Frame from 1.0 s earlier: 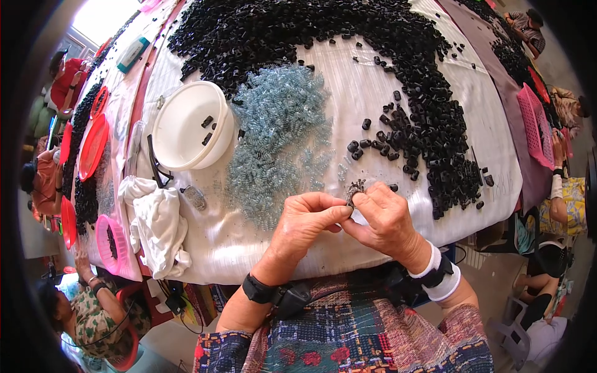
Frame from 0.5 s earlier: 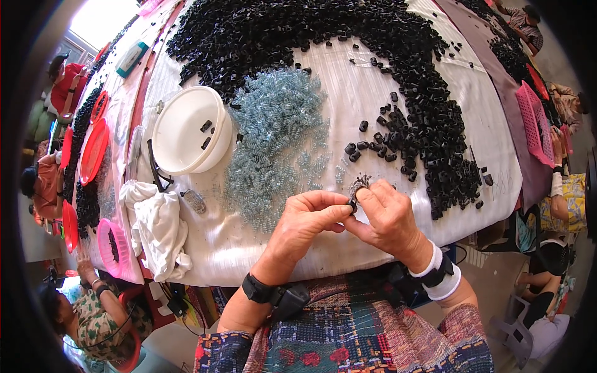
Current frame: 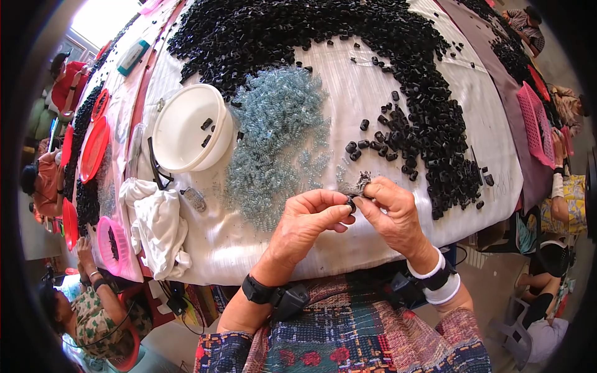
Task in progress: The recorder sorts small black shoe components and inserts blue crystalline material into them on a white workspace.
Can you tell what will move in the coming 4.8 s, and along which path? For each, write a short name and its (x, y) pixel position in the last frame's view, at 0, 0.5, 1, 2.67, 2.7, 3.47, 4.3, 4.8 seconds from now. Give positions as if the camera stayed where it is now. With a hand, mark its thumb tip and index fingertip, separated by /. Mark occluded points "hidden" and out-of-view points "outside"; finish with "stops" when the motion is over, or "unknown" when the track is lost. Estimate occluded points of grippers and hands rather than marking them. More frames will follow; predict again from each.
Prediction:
left hand: (344, 209)/(346, 200) (345, 207)/(345, 196) (344, 206)/(344, 197) (344, 201)/(345, 194) (343, 202)/(344, 194) (337, 196)/(339, 197) (343, 203)/(343, 203) (341, 205)/(342, 206)
right hand: (361, 203)/(360, 195) (356, 199)/(358, 186) (357, 198)/(360, 188) (356, 194)/(358, 181) (355, 194)/(357, 182) (334, 216)/(347, 190) (343, 214)/(357, 202) (343, 217)/(359, 206)

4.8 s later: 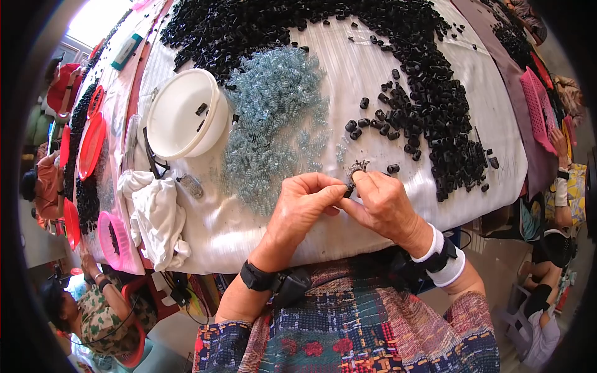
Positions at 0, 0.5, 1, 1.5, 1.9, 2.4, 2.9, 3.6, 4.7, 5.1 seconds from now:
small black plastic component: (349, 190) (355, 193) (350, 178) (351, 179) (345, 179) (345, 178) (345, 179) (351, 178) (349, 181) (346, 181)
left hand: (341, 187)/(343, 188) (341, 187)/(356, 194) (343, 187)/(344, 180) (344, 188)/(343, 178) (343, 188)/(343, 177) (340, 184)/(339, 175) (339, 186)/(340, 176) (346, 190)/(346, 178) (347, 183)/(348, 180) (341, 183)/(342, 181)
right hand: (344, 200)/(360, 188) (347, 203)/(362, 177) (363, 188)/(368, 163) (361, 181)/(359, 164) (354, 180)/(353, 165) (355, 180)/(356, 165) (358, 181)/(358, 164) (364, 178)/(367, 163) (359, 183)/(360, 172) (344, 197)/(354, 170)

